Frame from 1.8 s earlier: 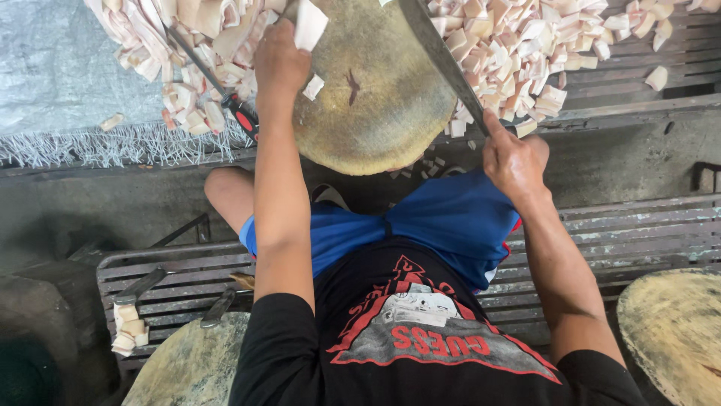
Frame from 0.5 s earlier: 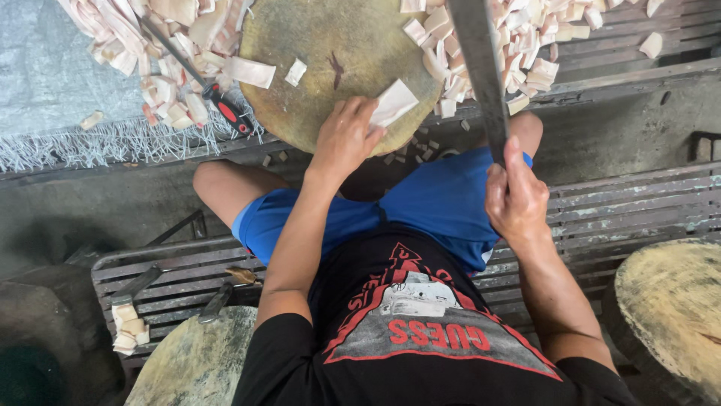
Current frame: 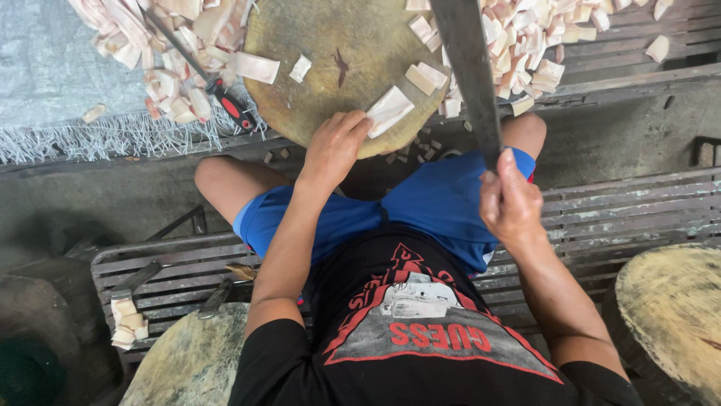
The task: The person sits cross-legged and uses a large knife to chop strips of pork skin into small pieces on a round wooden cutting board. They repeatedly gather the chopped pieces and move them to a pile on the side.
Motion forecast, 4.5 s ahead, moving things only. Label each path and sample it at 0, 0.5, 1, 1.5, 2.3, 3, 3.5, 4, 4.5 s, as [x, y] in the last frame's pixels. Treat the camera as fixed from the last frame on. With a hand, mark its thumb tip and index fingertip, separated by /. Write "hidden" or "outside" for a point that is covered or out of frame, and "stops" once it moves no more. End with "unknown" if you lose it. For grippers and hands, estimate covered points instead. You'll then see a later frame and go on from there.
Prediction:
large knife: [478, 90] [446, 90] [402, 128] [402, 148] [501, 49] [507, 74] [463, 79] [476, 77] [465, 83]
narrow pork skin strip: [255, 68] [255, 68] [255, 68] [255, 68] [258, 54] [408, 74] [398, 100] [390, 108] [393, 105]
left hand: [361, 137]/[367, 125] [365, 132]/[374, 120] [366, 129]/[366, 129] [287, 96]/[263, 60] [284, 65]/[257, 58] [400, 108]/[400, 68] [394, 121]/[390, 85] [370, 137]/[369, 116] [376, 133]/[374, 115]
right hand: [486, 171]/[501, 145] [471, 184]/[475, 150] [456, 193]/[450, 159] [477, 199]/[462, 168] [509, 93]/[518, 45] [511, 145]/[533, 109] [493, 176]/[503, 139] [497, 172]/[510, 143] [488, 176]/[502, 145]

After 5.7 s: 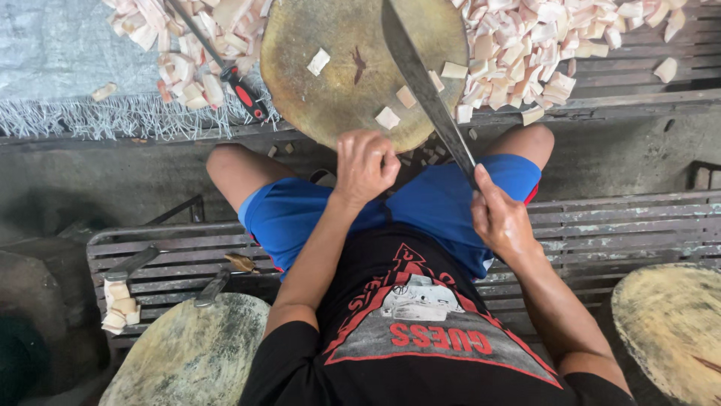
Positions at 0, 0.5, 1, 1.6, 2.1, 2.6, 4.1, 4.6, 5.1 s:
large knife: [433, 104] [520, 24] [415, 11] outside outside outside [404, 22] [417, 54] [435, 70]
bunch of long pork skin strips: [144, 17] [144, 17] [144, 17] [144, 17] outside outside [255, 4] [255, 4] [261, 19]
curved pork skin strip: hidden hidden hidden hidden hidden hidden outside [343, 19] [368, 20]
left hand: [392, 153]/[387, 145] [387, 131]/[380, 122] [334, 99]/[330, 80] [81, 5]/outside outside unknown
right hand: [480, 194]/[482, 164] [532, 87]/[539, 51] [434, 44]/[431, 5] outside outside outside [420, 85]/[426, 73] [432, 121]/[439, 112] [440, 132]/[448, 121]

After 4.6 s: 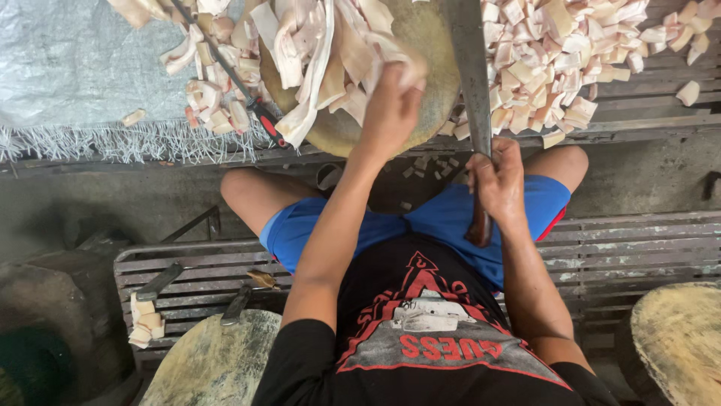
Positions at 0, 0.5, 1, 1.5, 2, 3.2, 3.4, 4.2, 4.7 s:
large knife: [478, 96] [494, 111] [515, 115] [527, 104] [527, 101] [460, 107] [516, 103] [457, 111] [485, 93]
bunch of long pork skin strips: [327, 56] [329, 59] [353, 77] stops
curved pork skin strip: [400, 56] [421, 55] [400, 38] [435, 101] [421, 112] [434, 107] [437, 104] [430, 99] hidden
long white pork skin strip: [311, 90] [311, 90] [311, 90] [311, 90] [311, 90] [311, 90] [311, 90] [311, 90] [328, 90]
left hand: [414, 81]/[400, 64] [382, 74]/[388, 70] [400, 61]/[396, 42] [401, 123]/[420, 97] [395, 135]/[395, 114] [416, 121]/[419, 110] [419, 120]/[421, 110] [384, 119]/[384, 97] [325, 111]/[299, 88]
right hand: [481, 155]/[489, 146] [489, 166]/[496, 155] [497, 165]/[506, 147] [517, 176]/[540, 147] [521, 178]/[543, 148] [495, 186]/[496, 150] [515, 181]/[533, 152] [487, 194]/[493, 159] [510, 164]/[514, 131]

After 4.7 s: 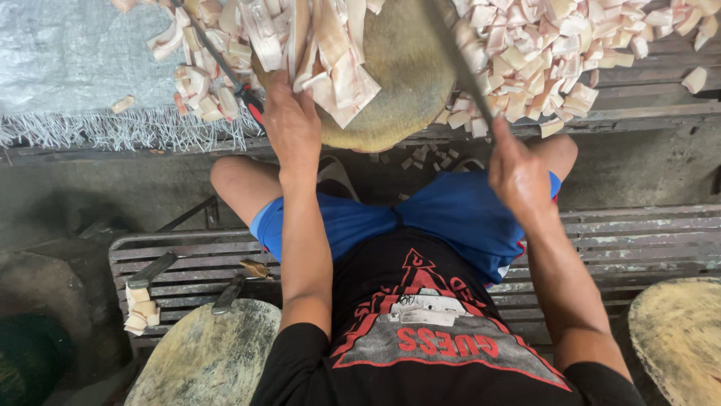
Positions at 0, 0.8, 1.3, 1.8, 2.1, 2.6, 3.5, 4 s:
large knife: [467, 73] [520, 89] [498, 91] [458, 82] [461, 83] [441, 84] stops
long white pork skin strip: [295, 68] [335, 38] [428, 95] [409, 105] [414, 98] [419, 96] [427, 87] [419, 93]
left hand: [309, 96]/[280, 72] [350, 68]/[322, 21] [377, 129]/[391, 104] [366, 136]/[380, 108] [372, 130]/[384, 102] [381, 121]/[385, 110] [401, 102]/[404, 87] [404, 120]/[403, 89]
right hand: [498, 149]/[501, 114] [521, 141]/[533, 99] [507, 162]/[525, 125] [493, 170]/[497, 133] [493, 165]/[504, 132] [485, 176]/[483, 140] stops

